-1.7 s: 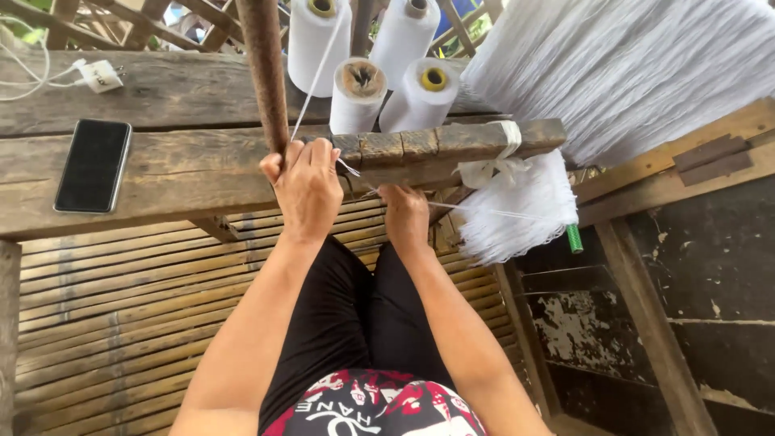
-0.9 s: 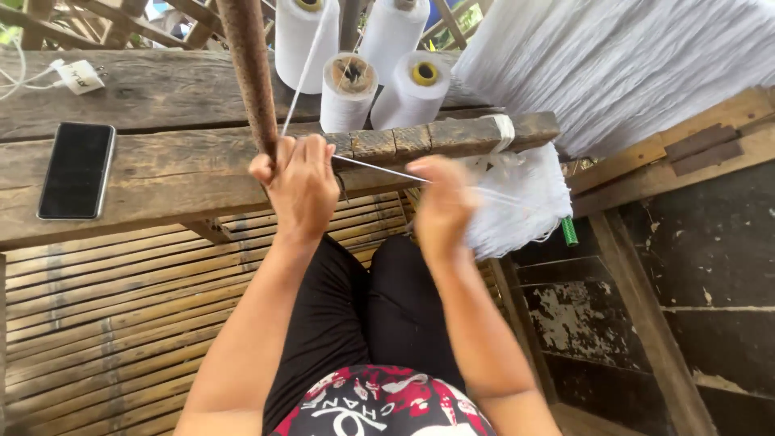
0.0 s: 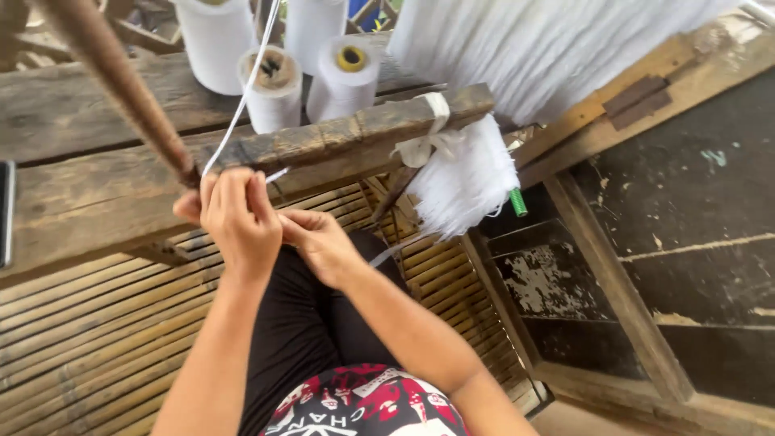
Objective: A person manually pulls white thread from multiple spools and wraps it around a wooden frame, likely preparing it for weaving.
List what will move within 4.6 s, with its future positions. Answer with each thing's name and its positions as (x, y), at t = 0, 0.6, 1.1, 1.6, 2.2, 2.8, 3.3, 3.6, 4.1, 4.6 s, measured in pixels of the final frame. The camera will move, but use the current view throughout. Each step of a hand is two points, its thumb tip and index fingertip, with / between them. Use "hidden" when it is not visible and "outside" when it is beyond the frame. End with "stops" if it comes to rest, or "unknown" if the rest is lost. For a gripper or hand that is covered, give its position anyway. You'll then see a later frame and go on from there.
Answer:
white thread strand: (218, 153) (271, 230) (272, 194) (267, 272) (277, 228) (278, 168) (281, 191) (336, 246) (280, 168) (265, 168)
left hand: (259, 172)/(258, 187) (213, 224)/(212, 239) (219, 190)/(224, 195) (179, 286)/(182, 297) (189, 231)/(194, 241) (244, 155)/(241, 175) (274, 189)/(273, 204) (301, 243)/(298, 253) (245, 154)/(239, 171) (250, 149)/(244, 168)
right hand: (274, 218)/(263, 212) (537, 213)/(545, 220) (307, 226)/(301, 229) (472, 220)/(473, 222) (644, 139)/(635, 147) (327, 173)/(316, 177) (282, 199)/(270, 185) (385, 248)/(386, 243) (338, 164)/(319, 166) (305, 217)/(302, 213)

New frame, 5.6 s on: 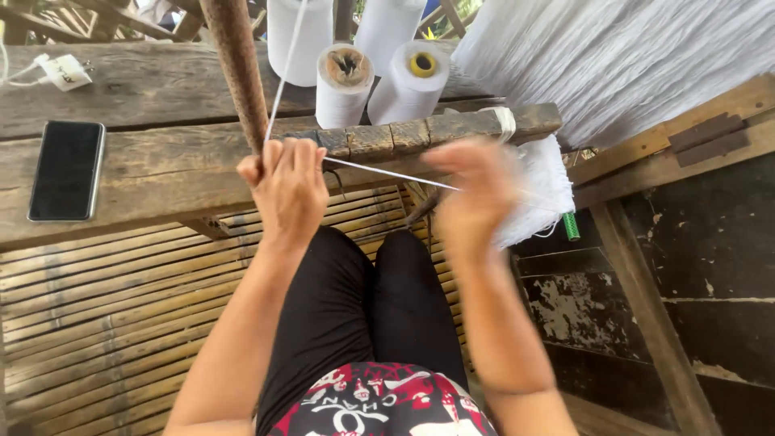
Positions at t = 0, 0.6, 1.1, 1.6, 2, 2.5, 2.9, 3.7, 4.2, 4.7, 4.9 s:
white thread strand: (357, 166) (278, 136) (361, 234) (347, 160) (280, 133) (340, 208) (337, 161) (364, 162) (327, 210) (355, 165) (338, 167)
left hand: (319, 153)/(312, 163) (329, 158)/(324, 170) (312, 222)/(306, 235) (326, 140)/(316, 158) (326, 157)/(318, 171) (275, 199)/(273, 210) (322, 142)/(312, 161) (323, 147)/(315, 157) (363, 237)/(355, 247) (321, 146)/(312, 163) (328, 151)/(318, 170)
right hand: (503, 150)/(451, 161) (330, 213)/(324, 207) (526, 245)/(524, 248) (381, 174)/(370, 176) (334, 210)/(331, 206) (636, 228)/(626, 223) (381, 187)/(374, 184) (539, 172)/(466, 161) (381, 236)/(378, 236) (483, 190)/(420, 166) (376, 197)/(372, 198)

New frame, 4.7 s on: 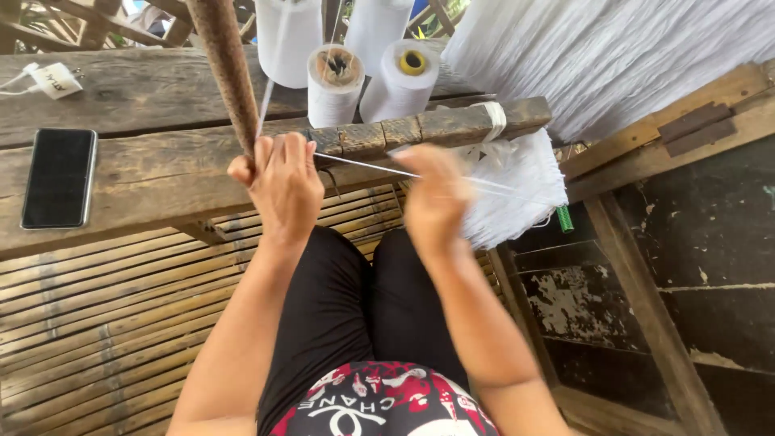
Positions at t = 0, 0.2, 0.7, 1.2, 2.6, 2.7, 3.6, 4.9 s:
white thread strand: (345, 161) (329, 165) (321, 212) (339, 167) (348, 174) (349, 160) (338, 196) (340, 218)
left hand: (311, 143)/(303, 160) (319, 148)/(310, 168) (269, 201)/(265, 213) (331, 153)/(321, 169) (297, 154)/(292, 173) (317, 142)/(307, 157) (375, 223)/(372, 236) (287, 204)/(284, 214)
right hand: (471, 182)/(409, 161) (368, 195)/(364, 196) (578, 229)/(583, 228) (368, 197)/(367, 196) (635, 112)/(620, 130) (421, 158)/(405, 157) (381, 223)/(381, 223) (582, 236)/(574, 239)

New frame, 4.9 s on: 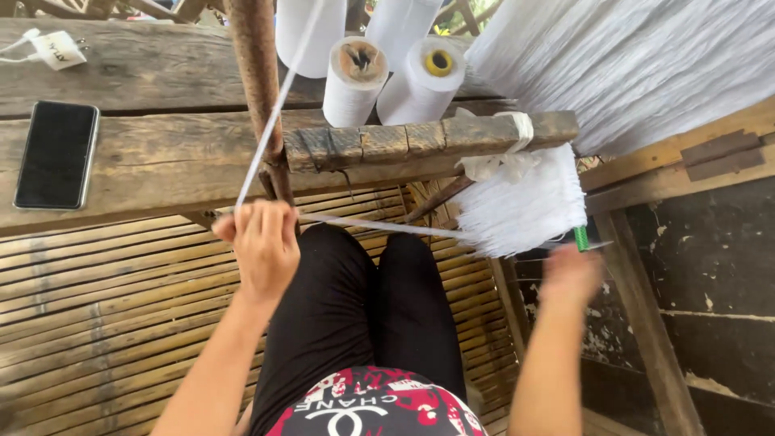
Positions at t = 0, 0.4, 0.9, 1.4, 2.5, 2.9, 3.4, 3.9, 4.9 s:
white thread strand: (345, 222) (345, 153) (343, 227) (349, 170) (320, 203) (361, 193) (310, 184) (364, 175) (360, 238)
left hand: (292, 207)/(288, 217) (333, 135)/(323, 154) (296, 218)/(289, 223) (339, 155)/(328, 168) (360, 231)/(351, 241) (309, 180)/(301, 187) (355, 210)/(345, 221) (304, 155)/(300, 169) (325, 228)/(318, 233)
right hand: (592, 253)/(585, 256) (387, 180)/(379, 177) (530, 253)/(539, 254) (375, 191)/(373, 186) (353, 222)/(351, 220) (655, 189)/(656, 199) (353, 200)/(344, 195) (630, 156)/(608, 164) (479, 259)/(486, 259)

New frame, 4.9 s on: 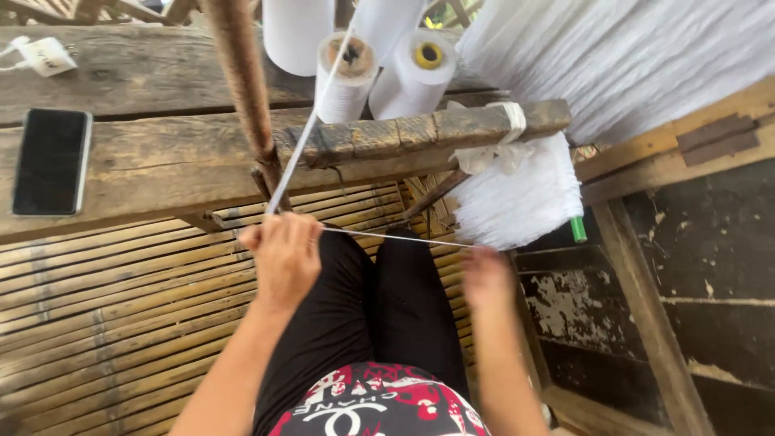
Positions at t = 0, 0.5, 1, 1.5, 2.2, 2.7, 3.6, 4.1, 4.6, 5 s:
white thread strand: (357, 234) (348, 155) (311, 179) (350, 184) (342, 158) (362, 233) (280, 116) (348, 223) (354, 149) (349, 161)
left hand: (320, 225)/(313, 230) (327, 136)/(316, 153) (356, 203)/(351, 212) (287, 170)/(287, 182) (330, 150)/(323, 163) (323, 226)/(319, 232) (333, 140)/(322, 155) (299, 213)/(292, 223) (332, 129)/(322, 147) (341, 154)/(331, 172)
right hand: (478, 251)/(485, 251) (387, 164)/(377, 169) (340, 229)/(334, 215) (665, 191)/(675, 191) (360, 217)/(357, 215) (486, 248)/(497, 247) (352, 213)/(343, 213) (543, 236)/(541, 243) (386, 161)/(379, 168) (341, 211)/(338, 214)

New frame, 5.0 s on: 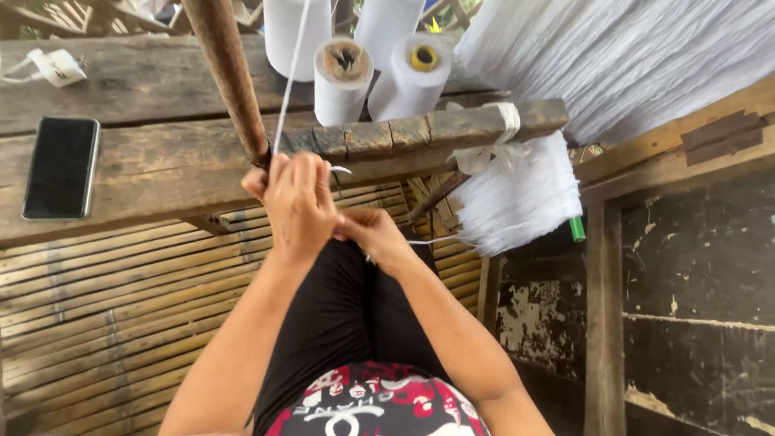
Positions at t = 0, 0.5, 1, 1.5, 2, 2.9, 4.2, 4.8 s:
white thread strand: (339, 168) (336, 225) (339, 161) (279, 164) (375, 245) (344, 157) (351, 159) (366, 240)
left hand: (328, 161)/(318, 179) (279, 219)/(274, 224) (317, 140)/(308, 159) (334, 183)/(331, 193) (310, 240)/(312, 244) (329, 145)/(319, 165) (331, 137)/(322, 157) (327, 231)/(324, 240)
right hand: (333, 217)/(331, 220) (574, 243)/(571, 249) (379, 176)/(370, 181) (339, 207)/(331, 197) (540, 257)/(551, 258) (382, 206)/(374, 206) (385, 172)/(374, 183) (469, 249)/(471, 251)

